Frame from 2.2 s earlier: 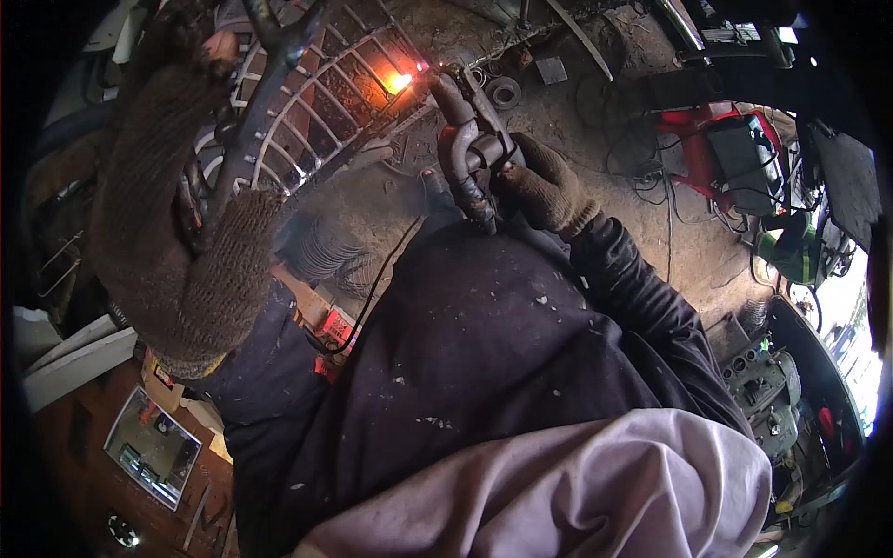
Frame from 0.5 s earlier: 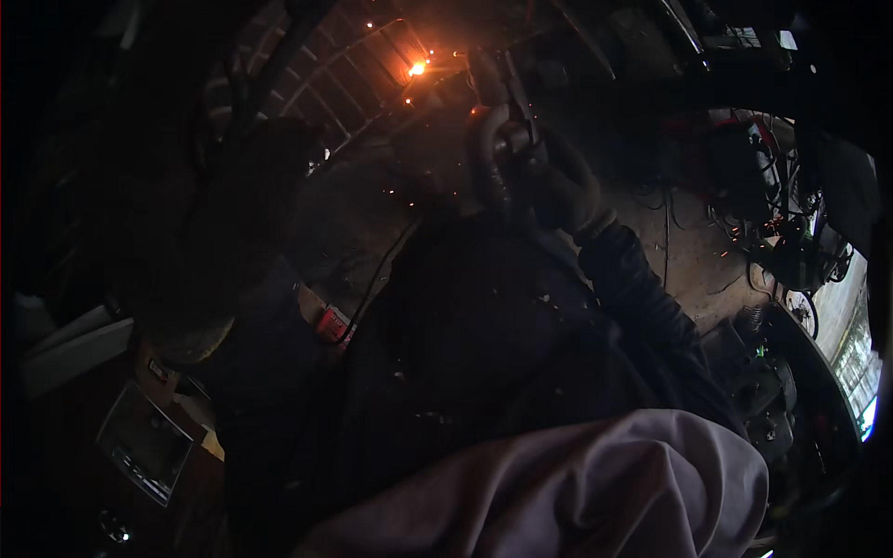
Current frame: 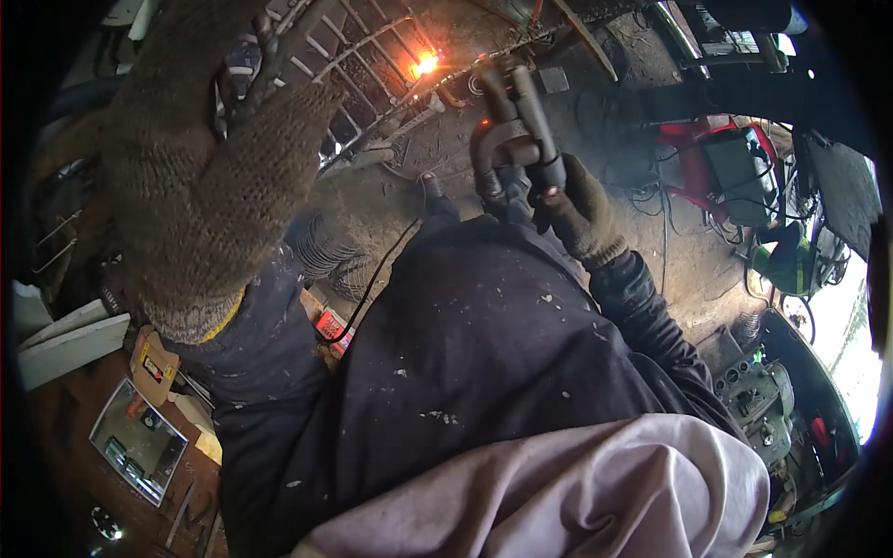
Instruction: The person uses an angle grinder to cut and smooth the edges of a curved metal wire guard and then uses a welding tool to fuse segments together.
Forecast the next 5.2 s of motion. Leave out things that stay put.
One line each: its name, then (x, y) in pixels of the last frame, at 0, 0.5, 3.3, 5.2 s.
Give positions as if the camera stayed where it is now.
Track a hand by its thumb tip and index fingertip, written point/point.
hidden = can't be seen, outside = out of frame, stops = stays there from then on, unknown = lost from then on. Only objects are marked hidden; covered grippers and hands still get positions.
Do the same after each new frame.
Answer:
curved metal wire guard: (328, 70) (327, 91) (358, 60) hidden
welding electrode holder: (513, 133) (454, 163) (482, 131) (498, 124)
left hand: (304, 88)/outside (279, 150)/(234, 32) (314, 121)/outside unknown
right hand: (544, 188)/(532, 161) (494, 211)/(502, 162) (527, 165)/(499, 163) (534, 177)/(518, 159)

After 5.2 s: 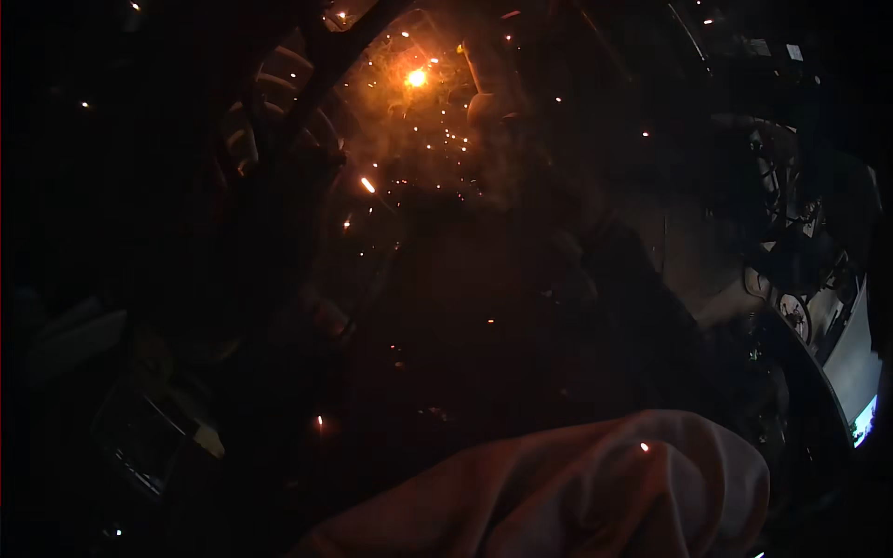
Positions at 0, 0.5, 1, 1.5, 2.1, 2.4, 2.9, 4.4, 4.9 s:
curved metal wire guard: hidden (329, 74) (318, 62) (301, 14) (285, 42) (322, 17) stops
welding electrode holder: (495, 126) (515, 130) (543, 144) (610, 143) (641, 144) (674, 164) (638, 196) (730, 180) (712, 164)
right hand: (530, 180)/(515, 161) (554, 167)/(524, 149) (561, 205)/(547, 165) (621, 207)/(596, 165) (656, 204)/(633, 154) (662, 205)/(640, 161) (636, 242)/(630, 172) (717, 185)/(722, 175) (700, 171)/(708, 160)

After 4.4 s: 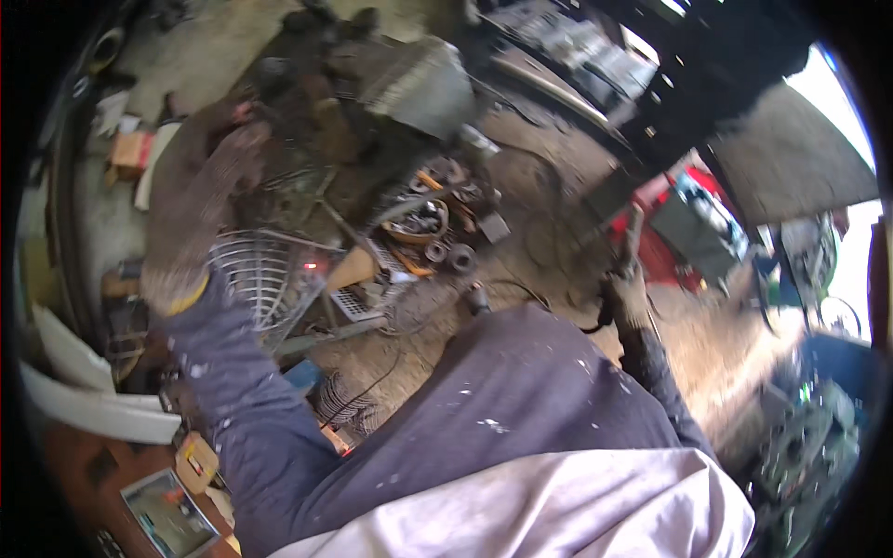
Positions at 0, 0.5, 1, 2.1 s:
welding electrode holder: (627, 258) (611, 252) (636, 291) (613, 239)
left hand: (258, 130)/(256, 106) (276, 37)/(274, 42) outside (149, 175)/(135, 169)
right hand: (606, 274)/(622, 257) (594, 268)/(610, 250) (626, 286)/(623, 290) (607, 262)/(598, 246)

